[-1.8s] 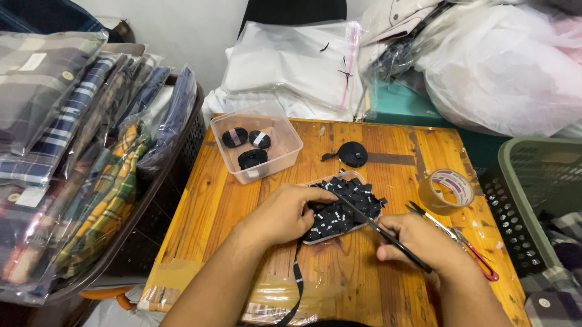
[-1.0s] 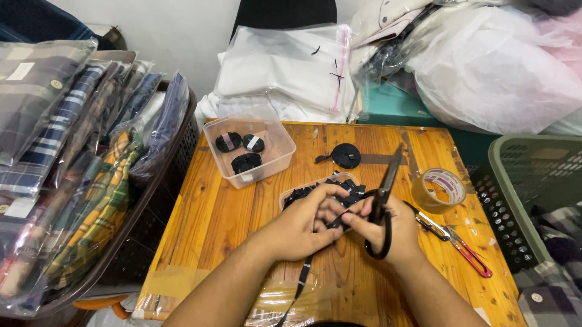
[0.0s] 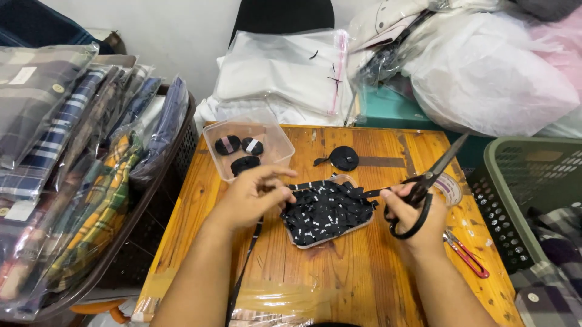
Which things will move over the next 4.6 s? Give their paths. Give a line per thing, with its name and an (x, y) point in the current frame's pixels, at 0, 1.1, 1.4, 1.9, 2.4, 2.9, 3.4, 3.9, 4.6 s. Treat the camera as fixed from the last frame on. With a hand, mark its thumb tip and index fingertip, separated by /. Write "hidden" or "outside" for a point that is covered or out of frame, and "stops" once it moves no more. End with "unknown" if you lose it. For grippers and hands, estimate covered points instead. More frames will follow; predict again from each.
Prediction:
large black scissors: (425, 184) (396, 197) (385, 201) (357, 235) (355, 232) (352, 231) (352, 232) (368, 222) (384, 207)
long black label ribbon strip: (260, 224) (263, 210) (297, 206) (303, 189) (261, 213) (260, 213) (260, 212) (260, 213) (266, 210)
left hand: (289, 194)/(299, 173) (339, 211)/(339, 214) (321, 199)/(324, 202) (309, 185)/(313, 192) (322, 192)/(323, 197) (321, 192)/(322, 199) (321, 192)/(322, 200) (330, 201)/(329, 210) (339, 218)/(331, 235)
right hand: (381, 192)/(398, 195) (357, 207)/(375, 208) (359, 206)/(365, 215) (352, 244)/(368, 252) (349, 240)/(365, 249) (349, 242)/(363, 250) (346, 242)/(362, 251) (350, 236)/(358, 238) (349, 219)/(364, 220)

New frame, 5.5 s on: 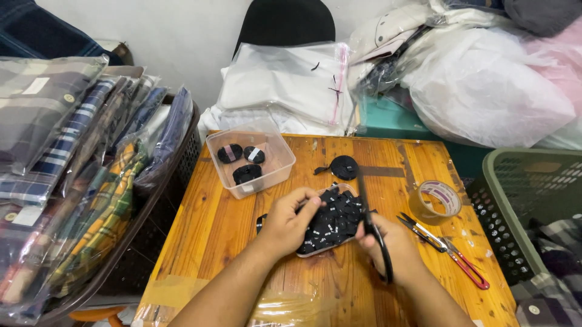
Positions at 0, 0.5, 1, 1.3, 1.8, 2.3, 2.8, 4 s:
large black scissors: (370, 227) (358, 245) (350, 244) (351, 245) (358, 243) (350, 249) (350, 248) (355, 243)
long black label ribbon strip: (261, 221) (261, 221) (260, 221) (259, 222) (259, 222) (258, 223) (259, 223) (312, 192)
left hand: (318, 200)/(324, 205) (316, 197)/(323, 204) (319, 200)/(323, 208) (319, 201)/(322, 208) (302, 205)/(316, 206) (314, 199)/(311, 189) (318, 202)/(314, 192) (306, 201)/(322, 179)
right hand: (363, 236)/(361, 240) (354, 260)/(360, 265) (348, 262)/(359, 265) (345, 262)/(359, 267) (349, 257)/(367, 262) (357, 269)/(356, 270) (353, 265)/(357, 269) (352, 258)/(367, 265)

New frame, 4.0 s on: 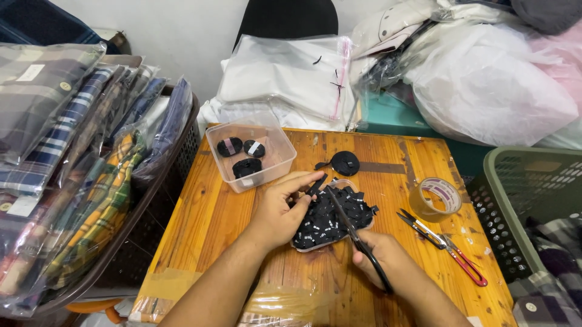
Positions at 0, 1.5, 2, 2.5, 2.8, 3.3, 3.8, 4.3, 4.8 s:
long black label ribbon strip: (314, 187) (297, 204) (296, 205) (296, 206) (270, 254) (269, 254) (264, 260) stops
left hand: (308, 196)/(324, 174) (315, 199)/(315, 209) (315, 199)/(316, 209) (315, 198)/(316, 208) (306, 197)/(324, 193) (304, 191)/(320, 192) (302, 204)/(321, 184) (312, 204)/(316, 193) (310, 195)/(313, 199)
right hand: (353, 254)/(367, 261) (350, 263)/(361, 264) (348, 263)/(363, 263) (345, 262)/(359, 263) (347, 256)/(366, 258) (350, 254)/(365, 259) (354, 260)/(364, 263) (359, 267)/(365, 265) (357, 270)/(362, 264)

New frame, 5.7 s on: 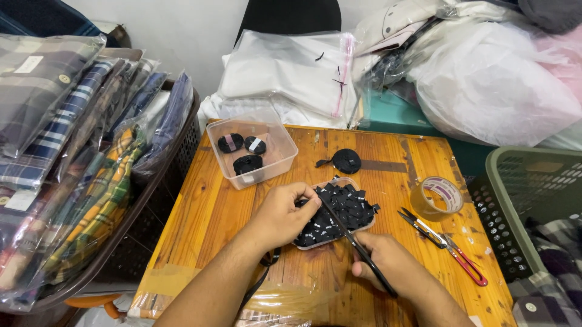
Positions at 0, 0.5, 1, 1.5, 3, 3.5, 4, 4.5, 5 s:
left hand: (319, 199)/(318, 211) (319, 202)/(318, 212) (309, 196)/(327, 198) (305, 187)/(320, 181) (318, 198)/(314, 179) (319, 201)/(316, 180) (319, 201)/(317, 180) (317, 197)/(321, 198) (315, 195)/(317, 190)
right hand: (353, 269)/(365, 263) (351, 269)/(365, 264) (354, 256)/(371, 257) (359, 253)/(370, 257) (352, 263)/(361, 262) (350, 263)/(361, 262) (346, 262)/(364, 263) (350, 257)/(367, 260) (365, 261)/(365, 260)

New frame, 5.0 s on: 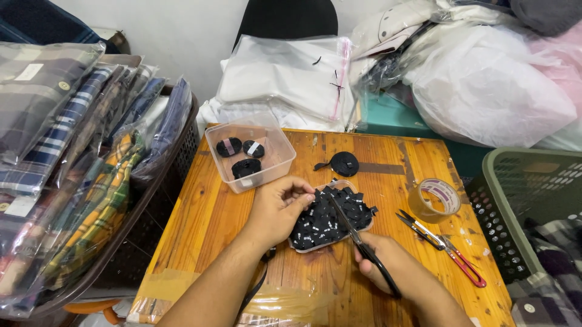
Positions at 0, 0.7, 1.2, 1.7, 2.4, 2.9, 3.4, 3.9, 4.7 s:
large black scissors: (358, 243) (354, 243) (354, 242) (360, 240) (355, 247) (352, 248) (351, 247) (363, 248) (370, 237)
long black label ribbon strip: (268, 255) (261, 276) (261, 276) (262, 276) (266, 255) (266, 256) stops
left hand: (312, 198)/(314, 193) (320, 205)/(324, 201) (319, 204)/(325, 200) (320, 203)/(325, 198) (307, 205)/(320, 193) (308, 217)/(325, 206) (309, 217)/(327, 207) (307, 220)/(328, 204) (307, 197)/(309, 189)
right hand: (362, 263)/(363, 262) (353, 267)/(358, 262) (352, 262)/(362, 263) (355, 262)/(359, 259) (360, 272)/(361, 265) (359, 273)/(363, 270) (352, 272)/(364, 271) (374, 274)/(372, 267) (374, 258)/(366, 252)

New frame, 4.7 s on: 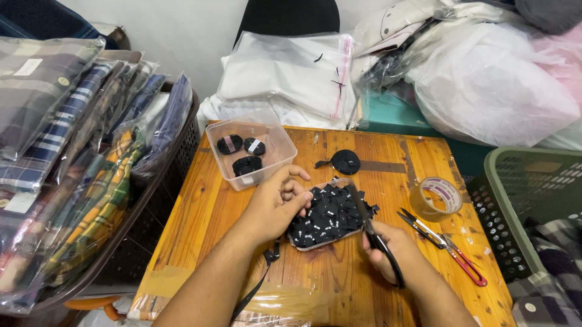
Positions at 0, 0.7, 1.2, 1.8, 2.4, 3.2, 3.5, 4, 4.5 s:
large black scissors: (372, 235) (360, 249) (357, 250) (354, 248) (373, 237) (364, 244) (362, 247) (361, 254) (358, 252)
left hand: (309, 195)/(311, 187) (301, 222)/(323, 208) (302, 229)/(326, 214) (303, 232)/(329, 215) (310, 214)/(318, 195) (308, 215)/(312, 193) (303, 218)/(321, 199) (309, 221)/(318, 212) (307, 225)/(324, 213)
right hand: (376, 256)/(367, 251) (373, 274)/(373, 269) (369, 277)/(371, 270) (359, 285)/(372, 272) (382, 262)/(369, 253) (369, 269)/(364, 262) (370, 271)/(366, 265) (370, 276)/(369, 272) (367, 277)/(369, 271)

